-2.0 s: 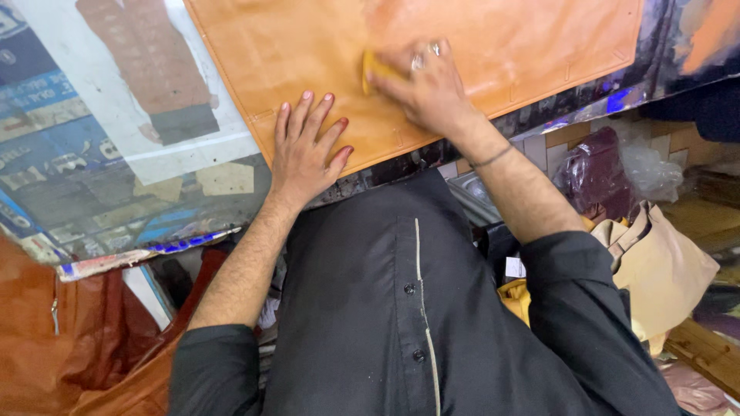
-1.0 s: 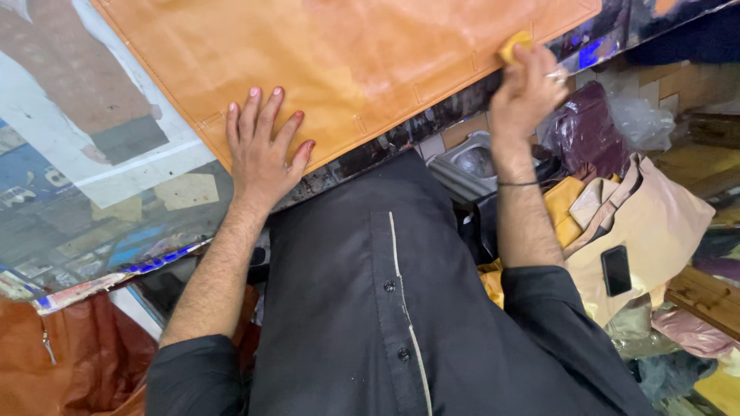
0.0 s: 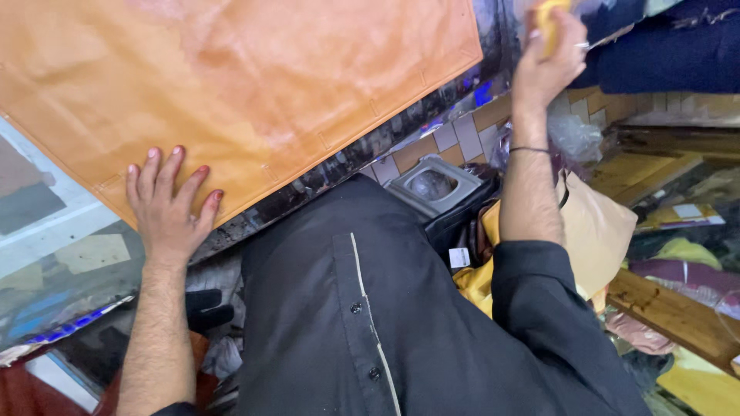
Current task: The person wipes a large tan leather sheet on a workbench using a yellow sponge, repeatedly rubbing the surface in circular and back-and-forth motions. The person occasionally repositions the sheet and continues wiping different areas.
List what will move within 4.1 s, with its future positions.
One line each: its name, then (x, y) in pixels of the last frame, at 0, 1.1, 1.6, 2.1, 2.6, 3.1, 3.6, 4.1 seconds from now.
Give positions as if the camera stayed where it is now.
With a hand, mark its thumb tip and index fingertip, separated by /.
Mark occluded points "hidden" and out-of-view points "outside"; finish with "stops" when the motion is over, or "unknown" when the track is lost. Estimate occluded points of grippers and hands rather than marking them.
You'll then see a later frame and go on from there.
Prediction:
yellow sponge: (548, 23) (555, 25) (444, 59) (368, 105) (282, 170) (273, 186) (335, 124) (390, 69)
left hand: (218, 194)/(205, 172) (205, 196)/(189, 184) (209, 194)/(195, 178) (227, 190)/(214, 170) (211, 212)/(189, 181) (206, 212)/(187, 176) (196, 209)/(178, 176) (178, 205)/(168, 177)
right hand: (535, 37)/(550, 14) (570, 33)/(569, 19) (447, 79)/(434, 73) (376, 129)/(370, 116) (319, 179)/(304, 169) (301, 194)/(294, 186) unknown

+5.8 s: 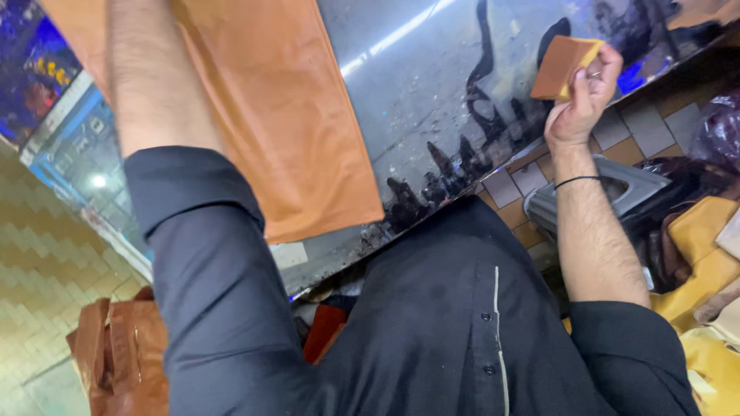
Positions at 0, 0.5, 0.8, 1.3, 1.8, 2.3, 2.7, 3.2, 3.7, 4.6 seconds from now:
tan leather sheet: hidden hidden hidden (304, 92) (300, 92) (290, 115) (306, 130) (332, 132) (332, 132) (327, 138)
yellow sponge: (564, 68) (546, 77) (546, 76) (551, 78) (560, 0) outside (534, 58) outside outside outside
right hand: (577, 69)/(596, 46) (563, 76)/(576, 52) (562, 70)/(574, 45) (573, 71)/(574, 46) outside outside (538, 46)/(519, 33) outside outside outside

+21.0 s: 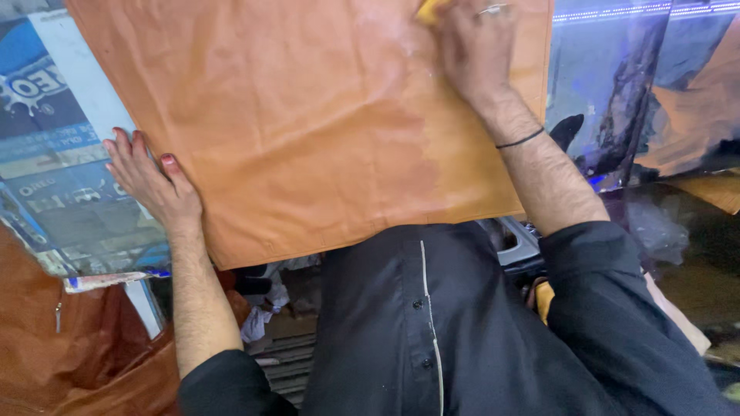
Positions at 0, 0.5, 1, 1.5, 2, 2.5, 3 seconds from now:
tan leather sheet: (324, 110) (324, 110) (324, 110) (324, 110) (324, 110) (366, 96) (341, 105)
yellow sponge: (431, 12) (521, 34) (604, 54) (677, 72) (666, 63) (656, 55) (661, 94)
left hand: (168, 156)/(138, 133) (163, 161)/(132, 137) (157, 162)/(126, 140) (121, 153)/(84, 126) (338, 114)/(315, 73) (488, 214)/(506, 202) (473, 187)/(490, 175)

